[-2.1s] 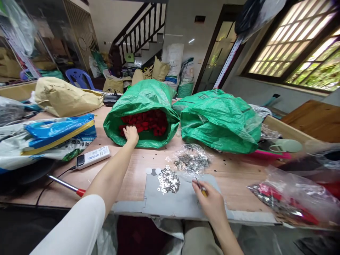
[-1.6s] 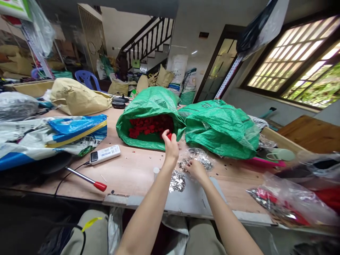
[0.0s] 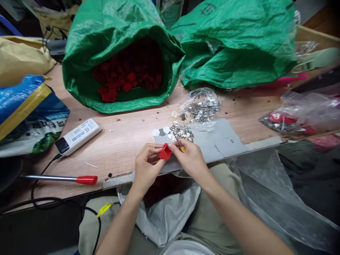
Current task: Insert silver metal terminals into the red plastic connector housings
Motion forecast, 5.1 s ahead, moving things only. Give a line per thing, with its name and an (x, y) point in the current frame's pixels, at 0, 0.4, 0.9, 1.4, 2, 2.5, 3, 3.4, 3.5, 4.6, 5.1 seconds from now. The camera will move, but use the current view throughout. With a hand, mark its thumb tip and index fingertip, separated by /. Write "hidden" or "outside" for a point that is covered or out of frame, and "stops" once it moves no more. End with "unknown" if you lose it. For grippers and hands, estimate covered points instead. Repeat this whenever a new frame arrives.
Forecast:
small yellow-handled screwdriver: (181, 147) (182, 147) (179, 144) (185, 160) (179, 143) (179, 143) (179, 155) (175, 154) (174, 155) (172, 158) (173, 158)
red plastic connector housing: (165, 152) (166, 152) (166, 153) (174, 167) (164, 160) (161, 159) (161, 161) (161, 162) (161, 162) (165, 159) (165, 159)
left hand: (165, 157)/(161, 152) (165, 157)/(162, 153) (166, 158)/(160, 155) (171, 169)/(171, 166) (163, 164)/(164, 160) (163, 163)/(166, 153) (161, 165)/(160, 161) (160, 165)/(160, 162) (160, 166)/(161, 162) (164, 162)/(168, 154) (165, 162)/(168, 154)
right hand: (170, 144)/(172, 149) (172, 144)/(175, 149) (171, 145)/(177, 153) (177, 162)/(177, 165) (177, 145)/(181, 148) (177, 146)/(178, 149) (166, 153)/(170, 158) (166, 155)/(172, 161) (167, 156)/(173, 163) (178, 160)/(173, 161) (178, 160)/(174, 163)

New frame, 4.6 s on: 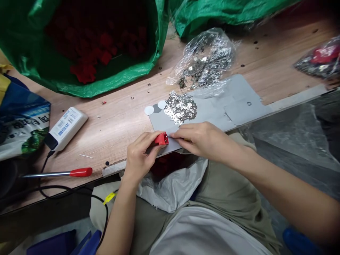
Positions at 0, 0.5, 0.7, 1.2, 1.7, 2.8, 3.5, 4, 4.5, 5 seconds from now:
small yellow-handled screwdriver: (171, 137) (172, 137) (183, 137) (183, 137) (170, 137) (169, 169) (145, 68) (162, 72) (179, 76) (195, 79)
red plastic connector housing: (162, 140) (162, 140) (162, 139) (162, 140) (162, 140) (154, 165) (161, 178) hidden hidden hidden
red plastic connector housing: hidden hidden hidden hidden hidden hidden hidden hidden (135, 104) (157, 127)
left hand: (162, 143)/(165, 133) (162, 143)/(164, 133) (162, 144)/(164, 134) (161, 144)/(164, 133) (160, 144)/(165, 134) (146, 156)/(157, 161) (173, 188)/(157, 163) unknown
right hand: (178, 138)/(172, 140) (178, 138)/(174, 141) (177, 138)/(173, 141) (178, 137)/(174, 141) (178, 138)/(175, 142) (170, 177)/(150, 157) (139, 73)/(142, 70) (119, 45)/(127, 44) (129, 94)/(143, 104) (192, 81)/(192, 85)

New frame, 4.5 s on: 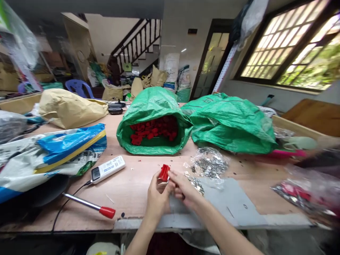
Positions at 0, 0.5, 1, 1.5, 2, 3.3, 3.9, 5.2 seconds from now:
small yellow-handled screwdriver: (192, 166) (201, 172) (210, 170) (211, 173) (189, 199) (196, 223) (197, 204) (185, 207)
red plastic connector housing: (165, 173) (172, 197) (173, 198) (172, 200) (173, 202) (185, 229) (172, 208) (173, 212)
left hand: (170, 181)/(163, 170) (174, 202)/(169, 194) (174, 204)/(171, 196) (174, 204)/(171, 196) (174, 206)/(171, 202) (187, 238)/(181, 224) (174, 213)/(173, 206) (171, 215)/(174, 210)
right hand: (166, 167)/(168, 175) (199, 172)/(199, 174) (202, 170)/(202, 173) (200, 173)/(205, 179) (178, 193)/(180, 198) (190, 227)/(190, 235) (190, 203)/(190, 206) (179, 207)/(180, 214)

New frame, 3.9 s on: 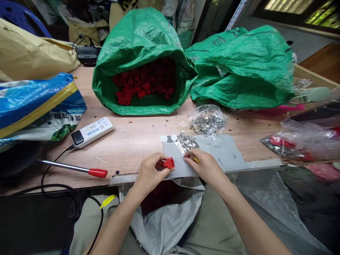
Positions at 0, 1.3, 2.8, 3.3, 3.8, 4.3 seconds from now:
small yellow-handled screwdriver: (194, 158) (182, 161) (186, 165) (182, 164) (179, 163) (179, 163)
right hand: (187, 158)/(187, 159) (176, 162)/(176, 167) (185, 166)/(177, 165) (186, 165)/(175, 164) (183, 167)/(176, 166) (183, 166)/(176, 166)

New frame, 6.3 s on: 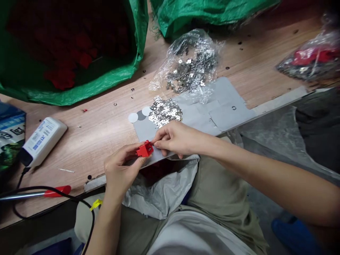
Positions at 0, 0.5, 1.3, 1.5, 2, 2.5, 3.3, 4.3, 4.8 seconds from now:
small yellow-handled screwdriver: (155, 144) (155, 144) (165, 136) (161, 153) (132, 238) (179, 182) (219, 133) (188, 77) (191, 103)
red plastic connector housing: (145, 149) (145, 150) (141, 151) (107, 169) (111, 237) (126, 228) hidden hidden hidden
red plastic connector housing: hidden hidden hidden hidden hidden hidden hidden (78, 75) (119, 112)
red plastic connector housing: hidden hidden hidden hidden hidden hidden hidden (71, 80) (105, 109)
left hand: (146, 154)/(143, 144) (146, 154)/(143, 143) (147, 157)/(137, 142) (98, 174)/(113, 161) (82, 246)/(119, 223) (101, 238)/(129, 221) (74, 91)/(52, 91) (76, 80)/(76, 83) (110, 108)/(104, 100)
right hand: (156, 146)/(153, 148) (157, 146)/(154, 148) (157, 144)/(153, 137) (154, 163)/(145, 140) outside/(112, 216) (142, 250)/(138, 212) (212, 139)/(202, 131) (177, 79)/(180, 82) (178, 107)/(180, 102)

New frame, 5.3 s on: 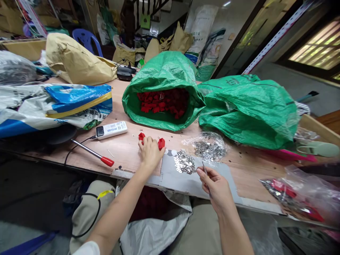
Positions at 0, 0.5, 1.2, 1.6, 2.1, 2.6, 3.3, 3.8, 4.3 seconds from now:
small yellow-handled screwdriver: (205, 171) (192, 166) (188, 171) (188, 175) (188, 188) (189, 174) (178, 172) (179, 179) (178, 180)
red plastic connector housing: (161, 144) (176, 166) (171, 167) (175, 175) (180, 193) (166, 173) (165, 171) (165, 170) (164, 168)
left hand: (164, 147)/(158, 146) (175, 170)/(174, 163) (168, 172)/(172, 165) (172, 178)/(176, 172) (177, 194)/(182, 187) (164, 176)/(170, 171) (165, 175)/(169, 168) (165, 175)/(168, 168) (165, 172)/(165, 165)
right hand: (198, 170)/(198, 169) (183, 160)/(184, 162) (178, 165)/(178, 169) (181, 172)/(182, 182) (183, 191)/(180, 196) (181, 171)/(183, 175) (171, 172)/(171, 175) (171, 178)/(170, 178) (172, 178)/(170, 178)

